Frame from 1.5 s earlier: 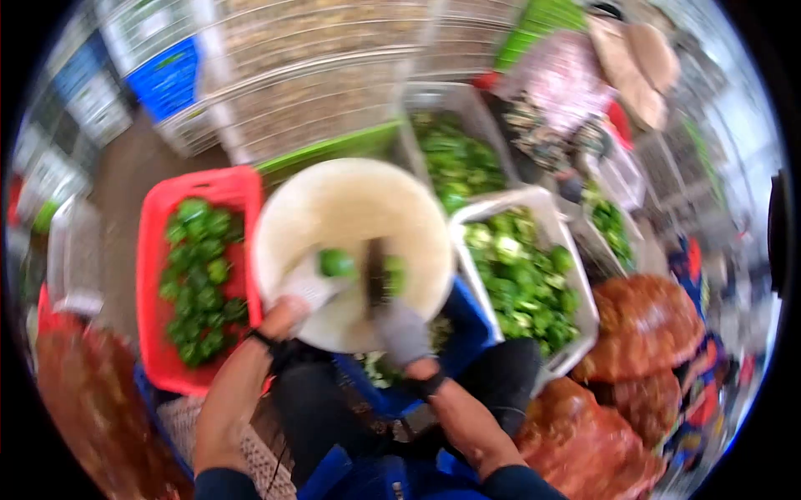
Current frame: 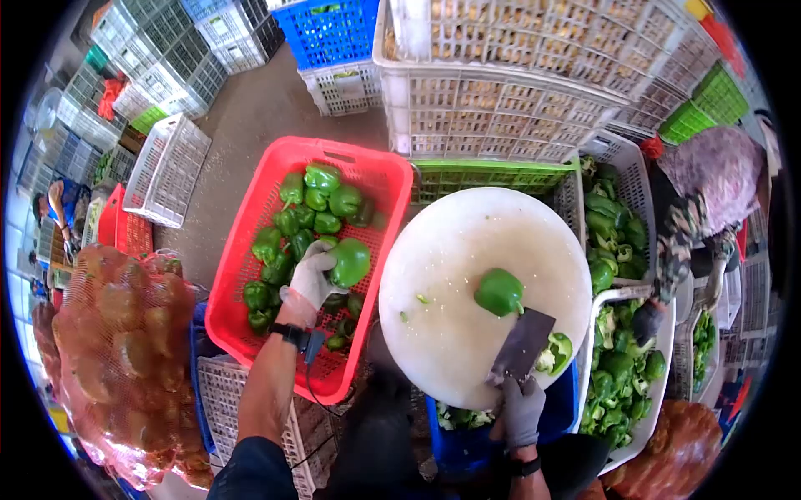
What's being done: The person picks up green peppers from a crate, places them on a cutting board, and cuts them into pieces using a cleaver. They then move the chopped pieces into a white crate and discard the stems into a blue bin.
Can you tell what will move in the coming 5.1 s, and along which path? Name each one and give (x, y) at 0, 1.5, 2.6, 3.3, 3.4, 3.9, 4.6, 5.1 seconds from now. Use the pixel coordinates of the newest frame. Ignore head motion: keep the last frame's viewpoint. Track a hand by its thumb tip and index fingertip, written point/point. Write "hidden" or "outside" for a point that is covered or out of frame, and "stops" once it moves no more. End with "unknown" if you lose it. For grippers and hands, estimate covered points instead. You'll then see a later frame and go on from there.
cleaver: (523, 345) (509, 350) (517, 352) (484, 369) (479, 366) (450, 322) (504, 359) (503, 355)
large green pepper: (348, 262) (505, 303) (527, 305) stops
green pepper: hidden (318, 312) (309, 298) (453, 342) (451, 342) (452, 329) (444, 332) (444, 332)
left hand: (333, 263)/(332, 245) (474, 332)/(480, 295) (313, 298)/(311, 299) (459, 356)/(446, 349) (460, 361)/(447, 353) (447, 352)/(442, 330) (332, 297)/(318, 290) (334, 292)/(318, 283)
right hand: (508, 379)/(505, 387) (500, 380)/(498, 379) (505, 383)/(502, 391) (479, 409)/(487, 412) (476, 406)/(483, 410) (450, 368)/(454, 371) (497, 392)/(499, 395) (495, 389)/(498, 394)

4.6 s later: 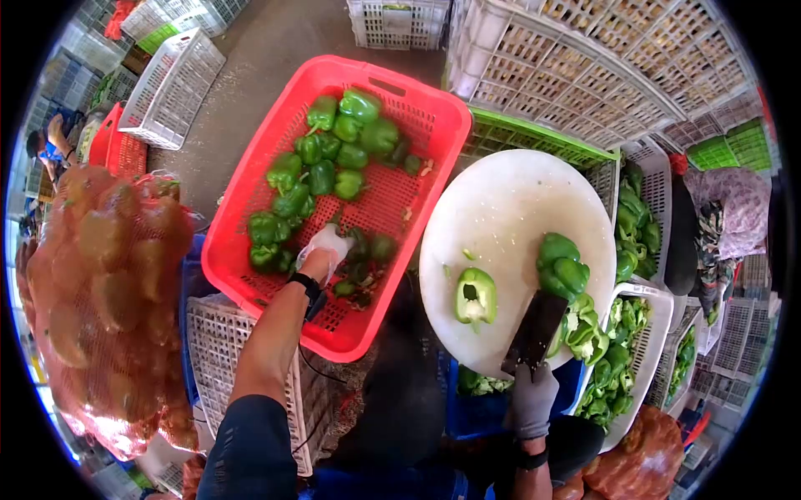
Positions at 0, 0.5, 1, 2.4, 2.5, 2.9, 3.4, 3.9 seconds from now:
cleaver: (536, 331) (536, 328) (524, 345) (517, 318) (516, 319) (516, 320) (522, 325) (480, 322)
green pepper: (354, 244) (346, 235) (451, 289) (497, 267) stops
green pepper: (382, 247) (382, 247) (382, 247) (382, 247) (382, 247) (395, 260) (422, 287) (451, 299)
left hand: (350, 239)/(333, 230) (358, 234)/(338, 222) (454, 305)/(443, 269) (371, 244)/(359, 233) (372, 256)/(360, 236) (386, 253)/(382, 233) (428, 321)/(418, 266) (455, 330)/(441, 288)
right hand: (526, 365)/(524, 368) (525, 362)/(525, 366) (510, 390)/(515, 396) (511, 355)/(516, 357) (511, 355)/(513, 356) (510, 354)/(515, 360) (509, 365)/(516, 373) (485, 365)/(492, 368)

